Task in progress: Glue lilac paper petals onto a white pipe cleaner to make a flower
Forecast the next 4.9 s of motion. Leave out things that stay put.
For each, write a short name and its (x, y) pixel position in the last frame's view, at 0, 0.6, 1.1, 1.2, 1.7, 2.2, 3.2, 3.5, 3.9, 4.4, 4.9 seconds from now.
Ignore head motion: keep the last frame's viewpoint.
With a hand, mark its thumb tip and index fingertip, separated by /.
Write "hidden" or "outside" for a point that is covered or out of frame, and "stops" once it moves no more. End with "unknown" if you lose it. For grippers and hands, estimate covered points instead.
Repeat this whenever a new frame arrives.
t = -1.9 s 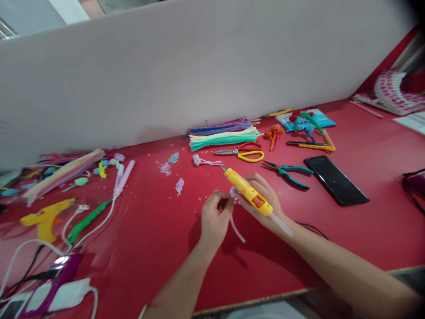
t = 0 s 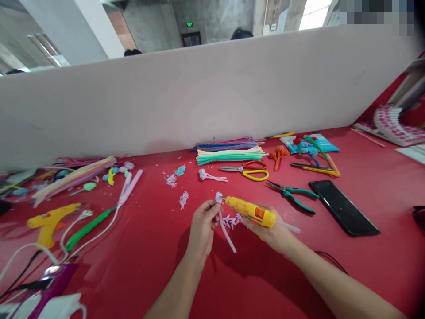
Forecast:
yellow hot glue gun with black cord: (251, 211) (252, 212) (253, 208) (253, 202) (259, 195) (258, 191) stops
lilac flower on pipe cleaner stem: (219, 199) (219, 200) (212, 196) (210, 195) (219, 199) (223, 201) (237, 212) stops
left hand: (221, 205)/(220, 207) (221, 205)/(220, 206) (213, 202)/(213, 202) (212, 201)/(211, 201) (221, 204)/(220, 204) (225, 206)/(224, 207) (238, 217)/(236, 218) stops
right hand: (242, 220)/(244, 223) (242, 221)/(249, 226) (246, 217)/(250, 218) (253, 214)/(251, 209) (263, 195)/(264, 200) (238, 219)/(238, 223) (244, 207)/(241, 211) (242, 207)/(241, 210) (245, 208)/(243, 206) (241, 212)/(240, 208) (241, 212)/(240, 210)

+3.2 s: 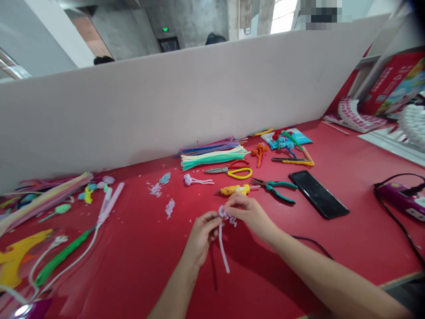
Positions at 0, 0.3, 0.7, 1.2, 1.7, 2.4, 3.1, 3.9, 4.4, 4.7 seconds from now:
right hand: (227, 208)/(225, 212) (226, 208)/(225, 211) (228, 209)/(227, 208) (225, 213)/(223, 210) (225, 213)/(224, 211) (232, 214)/(230, 214) (228, 227)/(223, 214) (230, 223)/(225, 220) stops

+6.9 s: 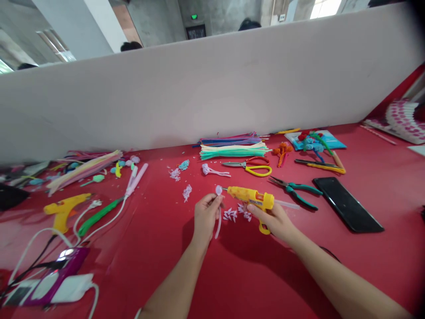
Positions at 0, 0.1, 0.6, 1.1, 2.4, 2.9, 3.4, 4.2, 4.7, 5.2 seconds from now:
yellow hot glue gun with black cord: (252, 198) (253, 199) (251, 203) (250, 203) (251, 203) (250, 202) (251, 195) (256, 187) (261, 188) (261, 188)
left hand: (224, 196)/(223, 205) (224, 196)/(223, 205) (224, 196)/(224, 206) (224, 196)/(224, 205) (223, 197)/(225, 203) (222, 196)/(224, 202) (217, 194)/(220, 199) (226, 197)/(228, 201) (227, 198)/(229, 201) (230, 200)/(232, 205)
right hand: (248, 207)/(243, 206) (247, 209)/(241, 204) (246, 211)/(242, 212) (246, 210)/(241, 210) (246, 211)/(243, 214) (245, 211)/(245, 216) (248, 203)/(251, 205) (257, 192)/(267, 196) (235, 217)/(234, 221) (244, 205)/(241, 205)

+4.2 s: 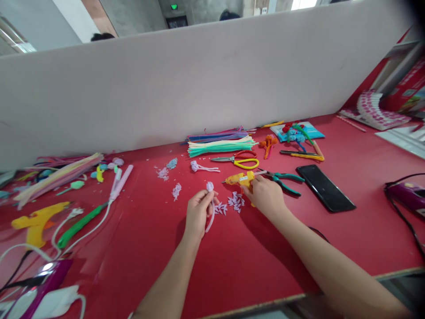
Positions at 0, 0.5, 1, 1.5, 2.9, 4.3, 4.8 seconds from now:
lilac flower on pipe cleaner stem: (210, 189) (211, 189) (215, 191) (226, 198) stops
left hand: (214, 192)/(217, 196) (215, 193)/(218, 196) (218, 195)/(221, 199) (229, 202)/(230, 210) stops
right hand: (245, 185)/(255, 188) (225, 210)/(225, 215) (233, 198)/(230, 199) (232, 196)/(230, 199) (231, 201)/(227, 197) stops

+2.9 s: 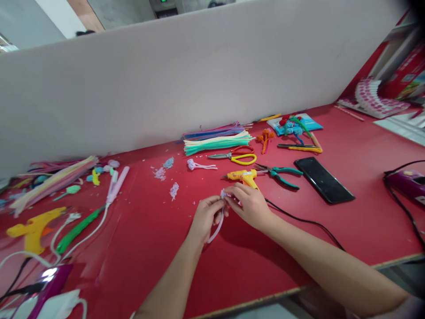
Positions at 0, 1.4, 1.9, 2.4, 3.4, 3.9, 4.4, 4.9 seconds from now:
yellow hot glue gun with black cord: (244, 176) (244, 176) (244, 176) (244, 176) (240, 168) (239, 181) (234, 186) (233, 187)
lilac flower on pipe cleaner stem: (223, 196) (224, 195) (225, 194) (222, 191) (208, 187) stops
left hand: (225, 200)/(228, 207) (227, 199)/(228, 208) (228, 200)/(229, 208) (224, 196)/(227, 203) (209, 191)/(213, 194) (207, 189)/(209, 194) stops
right hand: (229, 198)/(224, 194) (231, 198)/(226, 195) (231, 198)/(226, 195) (239, 188)/(235, 186) (245, 178)/(243, 176) (235, 195)/(235, 191) (232, 194)/(227, 196) (230, 195)/(223, 191)

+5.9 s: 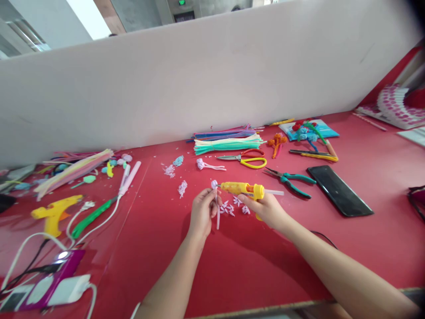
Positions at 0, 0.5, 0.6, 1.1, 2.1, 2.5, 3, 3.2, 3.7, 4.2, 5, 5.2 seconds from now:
yellow hot glue gun with black cord: (244, 190) (245, 190) (244, 190) (249, 183) (259, 178) stops
lilac flower on pipe cleaner stem: (214, 187) (214, 187) (214, 187) (208, 185) (217, 188) (223, 190) (232, 196) stops
left hand: (218, 191)/(218, 195) (217, 190)/(217, 195) (217, 190)/(217, 195) (212, 189)/(214, 193) (219, 192)/(221, 196) (224, 194)/(226, 200) (233, 199)/(232, 207) stops
right hand: (240, 197)/(232, 192) (240, 197)/(233, 196) (240, 198)/(234, 198) (249, 195)/(247, 195) (231, 210)/(232, 215) (241, 193)/(234, 192) (241, 194)/(238, 197) (239, 196)/(236, 198) (241, 195)/(238, 194) (240, 198)/(234, 196) stops

